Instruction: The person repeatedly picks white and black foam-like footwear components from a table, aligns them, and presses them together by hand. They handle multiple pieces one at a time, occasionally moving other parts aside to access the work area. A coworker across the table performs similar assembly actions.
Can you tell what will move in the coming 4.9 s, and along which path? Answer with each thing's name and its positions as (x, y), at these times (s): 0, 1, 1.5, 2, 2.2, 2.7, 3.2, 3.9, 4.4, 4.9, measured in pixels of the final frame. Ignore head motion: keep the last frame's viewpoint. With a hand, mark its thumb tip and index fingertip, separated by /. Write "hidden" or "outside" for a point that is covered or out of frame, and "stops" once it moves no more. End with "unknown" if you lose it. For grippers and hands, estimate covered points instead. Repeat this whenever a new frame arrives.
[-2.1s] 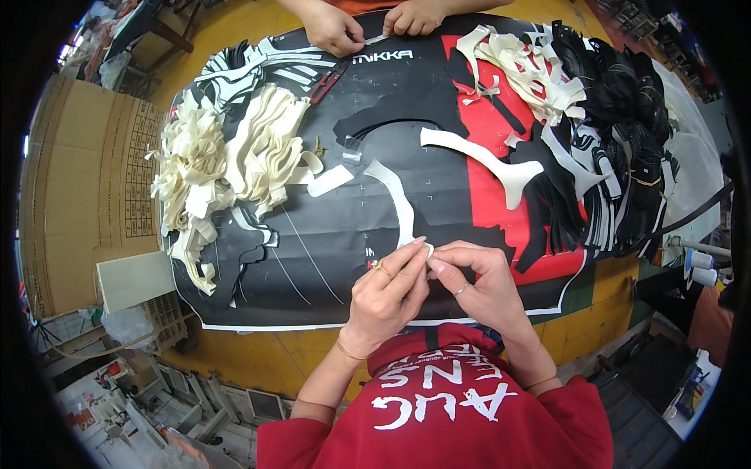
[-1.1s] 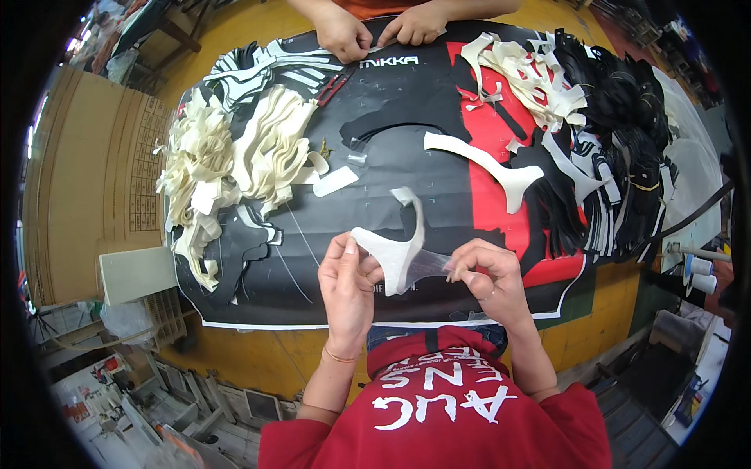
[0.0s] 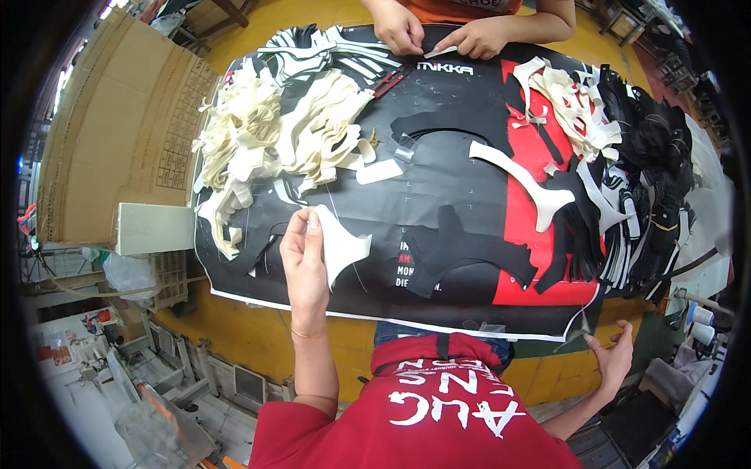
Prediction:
white Y-shaped adhesive piece: (338, 244) (481, 282) (470, 296) (438, 257) (428, 259) (436, 225) (458, 108) (388, 207) (366, 219) (472, 184)
cream Y-shaped foam piece: (526, 181) (526, 181) (526, 181) (522, 177) (486, 197) (388, 188) stops
black Y-shaped shoe piece: (455, 121) (455, 121) (455, 121) (455, 121) (455, 121) (455, 121) (492, 121) (458, 117) (470, 180) (509, 189)
left hand: (312, 213)/(326, 212) (441, 281)/(419, 242) (474, 302)/(479, 261) (422, 254)/(414, 253) (408, 258)/(400, 260) (430, 235)/(419, 229) (447, 101)/(441, 99) (379, 209)/(388, 182) (351, 219)/(350, 185) (467, 185)/(468, 173)
right hand: (596, 334)/(618, 326) (494, 288)/(485, 267) (468, 312)/(459, 273) (510, 190)/(522, 165) (484, 208)/(486, 190) (446, 170)/(452, 137) (498, 142)/(520, 132) (485, 142)/(495, 141) (496, 196)/(503, 182) (492, 218)/(504, 195)

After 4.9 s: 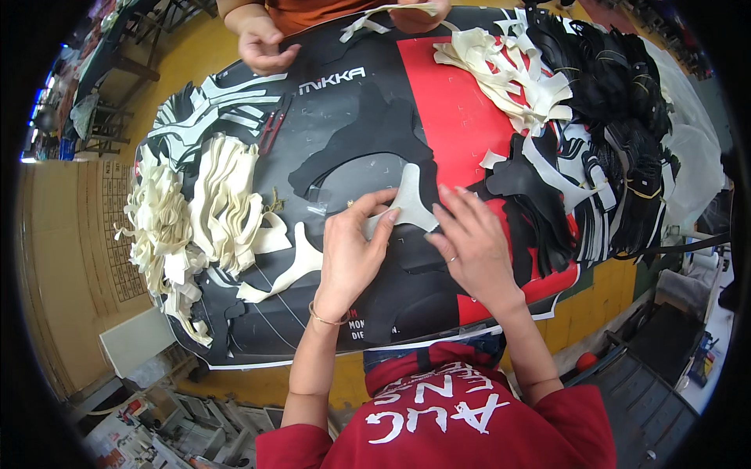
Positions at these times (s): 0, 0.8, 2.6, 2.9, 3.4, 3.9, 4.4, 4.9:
white Y-shaped adhesive piece: (399, 209) (417, 217) stops
left hand: (393, 214)/(392, 196) (407, 217)/(403, 212) (410, 214)/(402, 209) (411, 213)/(402, 205) stops
right hand: (434, 237)/(441, 207) (475, 243)/(477, 232) (450, 264)/(449, 244) (450, 264)/(449, 245) (440, 209)/(456, 204) (432, 205)/(446, 208) (434, 201)/(445, 205) (436, 202)/(445, 190)

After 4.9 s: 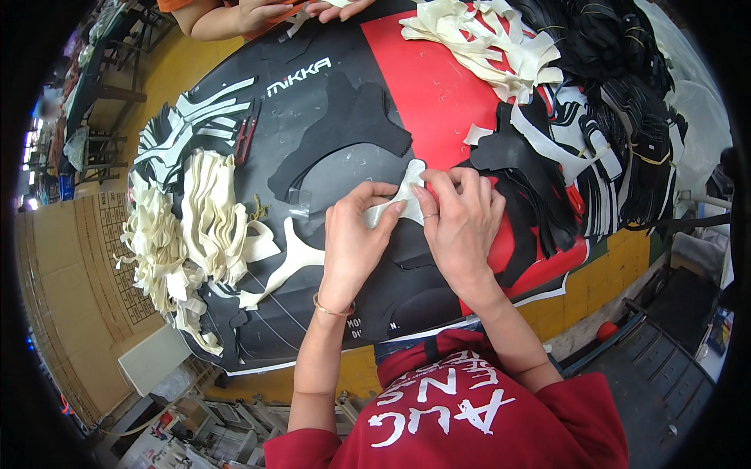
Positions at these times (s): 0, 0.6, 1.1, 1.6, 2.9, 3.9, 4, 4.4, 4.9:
white Y-shaped adhesive piece: (399, 205) (388, 202) (375, 203) (375, 207) (382, 211) (382, 211) (382, 211) (373, 197) (201, 306)
black Y-shaped shoe piece: (383, 214) (383, 214) (383, 214) (383, 214) (383, 214) (383, 214) (383, 214) (379, 182) (204, 307)
left hand: (399, 202)/(390, 191) (361, 221)/(349, 206) (341, 223)/(327, 211) (344, 218)/(323, 205) (324, 243)/(314, 219) (396, 186)/(378, 159) (415, 184)/(389, 158) (380, 203)/(354, 197) (214, 326)/(199, 318)
right hand: (423, 188)/(432, 174) (394, 241)/(394, 173) (398, 240)/(385, 191) (361, 271)/(352, 203) (357, 262)/(339, 216) (424, 210)/(431, 155) (453, 191)/(452, 142) (488, 188)/(479, 170) (480, 227)/(476, 216)

